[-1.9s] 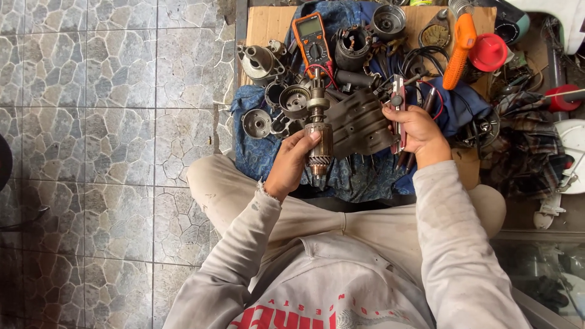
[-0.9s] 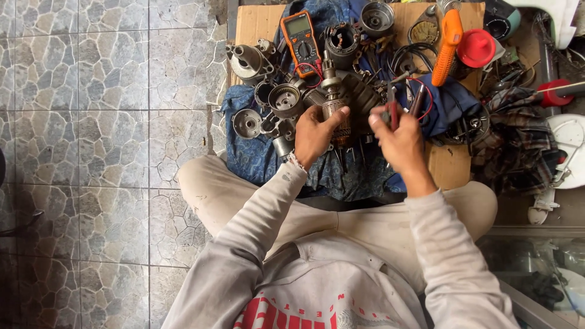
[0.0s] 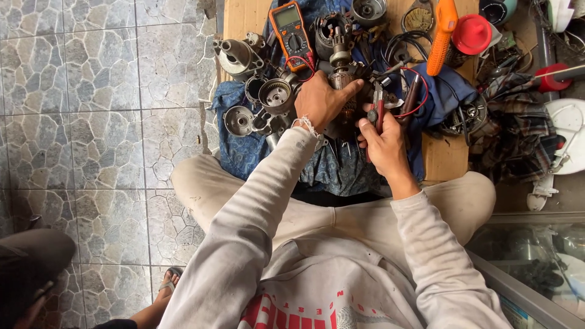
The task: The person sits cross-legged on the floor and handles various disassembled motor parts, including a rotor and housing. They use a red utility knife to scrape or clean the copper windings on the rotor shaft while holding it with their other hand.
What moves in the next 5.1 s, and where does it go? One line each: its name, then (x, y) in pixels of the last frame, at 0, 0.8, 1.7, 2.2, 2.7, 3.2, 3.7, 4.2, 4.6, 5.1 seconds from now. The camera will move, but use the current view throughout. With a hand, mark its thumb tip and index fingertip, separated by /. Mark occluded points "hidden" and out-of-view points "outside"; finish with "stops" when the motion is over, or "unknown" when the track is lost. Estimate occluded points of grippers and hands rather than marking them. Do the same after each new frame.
red utility knife: (378, 117) (365, 164) (388, 156) (425, 163) (460, 115) hidden hidden hidden (323, 197) hidden
blue patterned rag: (318, 168) (318, 168) (318, 168) (318, 168) (318, 168) (301, 168) (298, 171) (308, 169) stops
left hand: (361, 85)/(331, 90) (352, 92)/(331, 91) (349, 87)/(330, 92) (350, 91)/(326, 89) (344, 94)/(325, 91) (348, 90)/(328, 86) stops
right hand: (363, 120)/(363, 115) (367, 150)/(362, 139) (388, 139)/(390, 132) (411, 166)/(422, 156) (446, 120)/(457, 109) (326, 185)/(322, 177) (319, 171)/(319, 164) (316, 196)/(315, 193) (318, 206)/(311, 192) (352, 186)/(346, 180)

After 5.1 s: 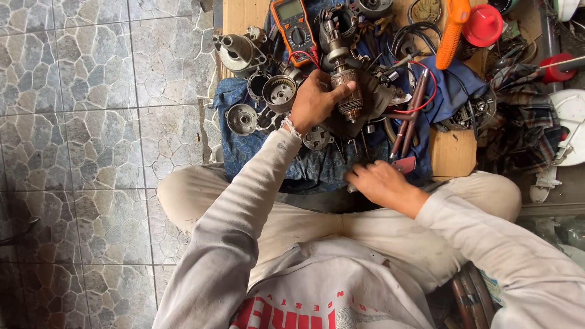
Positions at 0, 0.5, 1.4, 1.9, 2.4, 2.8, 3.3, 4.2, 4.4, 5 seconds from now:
red utility knife: hidden hidden (369, 176) (369, 147) (362, 128) (367, 127) (371, 125) (356, 120) (360, 122) (385, 130)
blue patterned rag: (311, 167) (313, 166) (316, 168) (321, 157) (315, 157) (315, 155) (314, 158) (314, 160) (312, 160) (311, 170)
right hand: (357, 182)/(352, 176) (367, 154)/(359, 141) (352, 171)/(352, 143) (364, 118)/(370, 109) (341, 123)/(357, 114) (353, 127)/(358, 119) (356, 129)/(361, 122) (338, 126)/(358, 113) (341, 126)/(361, 114) (327, 213)/(327, 202)

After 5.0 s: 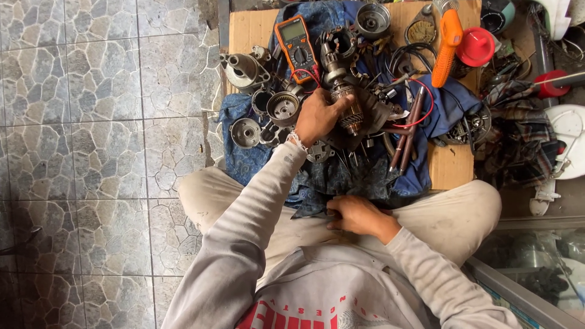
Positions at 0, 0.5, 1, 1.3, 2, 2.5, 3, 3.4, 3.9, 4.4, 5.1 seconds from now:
red utility knife: (386, 143) (406, 149) (442, 154) (439, 141) hidden hidden (387, 160) (376, 164) (375, 161) stops
right hand: (330, 223)/(329, 212) (413, 111)/(400, 118) (464, 110)/(447, 114) (455, 102)/(448, 103) (363, 172)/(355, 166) (340, 218)/(337, 203) (374, 152)/(388, 125) (369, 164)/(373, 140) (372, 166)/(375, 138) (368, 169)/(372, 140) (367, 170)/(363, 139)

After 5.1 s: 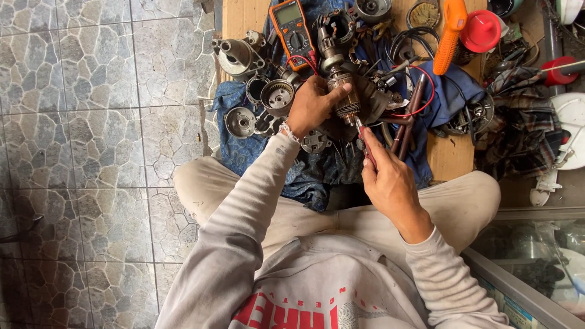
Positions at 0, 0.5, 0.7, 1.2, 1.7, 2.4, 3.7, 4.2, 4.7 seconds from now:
metal motor rotor with copper windings: (340, 80) (338, 81) (337, 80) (337, 80) (338, 81) (336, 83) (261, 84) (274, 79) (270, 85)
red utility knife: (369, 152) (367, 151) (366, 150) (368, 151) (368, 152) (378, 150) (318, 144) (324, 147) (321, 153)
left hand: (346, 86)/(328, 90) (347, 87)/(327, 90) (346, 87)/(326, 90) (345, 86)/(326, 90) (345, 87)/(326, 89) (353, 91)/(324, 88) (269, 85)/(271, 90) (287, 84)/(282, 82) (278, 86)/(277, 87)
right hand: (365, 162)/(360, 129) (364, 162)/(358, 127) (366, 162)/(360, 129) (368, 164)/(361, 129) (367, 164)/(360, 130) (376, 165)/(372, 129) (317, 152)/(305, 123) (323, 159)/(319, 129) (320, 161)/(313, 132)

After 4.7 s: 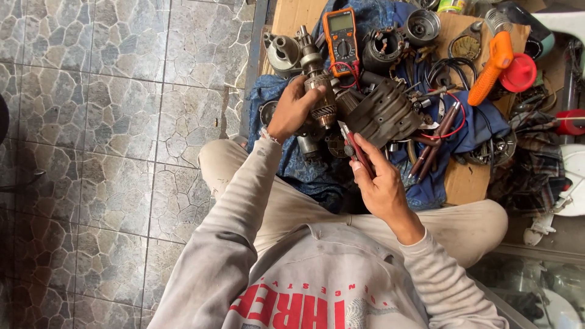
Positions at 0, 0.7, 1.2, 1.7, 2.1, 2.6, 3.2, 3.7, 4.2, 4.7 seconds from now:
metal motor rotor with copper windings: (317, 82) (321, 83) (358, 100) (353, 98) (353, 99) (352, 100) (347, 96) stops
red utility knife: (359, 156) (378, 161) (386, 155) (385, 167) (383, 167) (381, 166) (382, 165) (380, 164) (379, 165) (384, 161)
left hand: (326, 85)/(321, 85) (339, 94)/(326, 76) (375, 108)/(360, 95) (359, 106)/(355, 95) (358, 108)/(357, 94) (358, 108)/(356, 96) (366, 97)/(353, 93) (364, 98)/(356, 94) (362, 98)/(355, 94) (360, 97)/(347, 91)
right hand: (357, 163)/(355, 135) (375, 168)/(378, 141) (383, 163)/(389, 136) (380, 174)/(382, 148) (379, 173)/(377, 147) (376, 173)/(371, 143) (377, 175)/(375, 146) (375, 172)/(373, 143) (376, 174)/(370, 144) (379, 171)/(376, 140)

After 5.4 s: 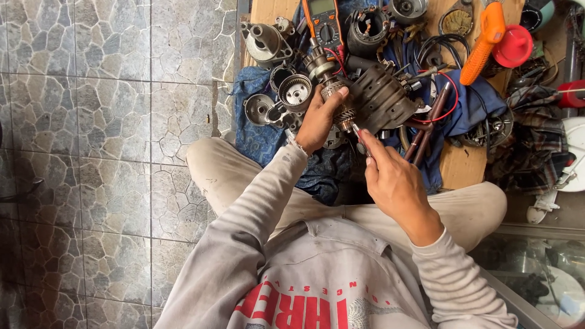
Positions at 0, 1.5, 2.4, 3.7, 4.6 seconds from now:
right hand: (369, 160)/(360, 130) (372, 168)/(368, 141) (370, 164)/(361, 134) stops

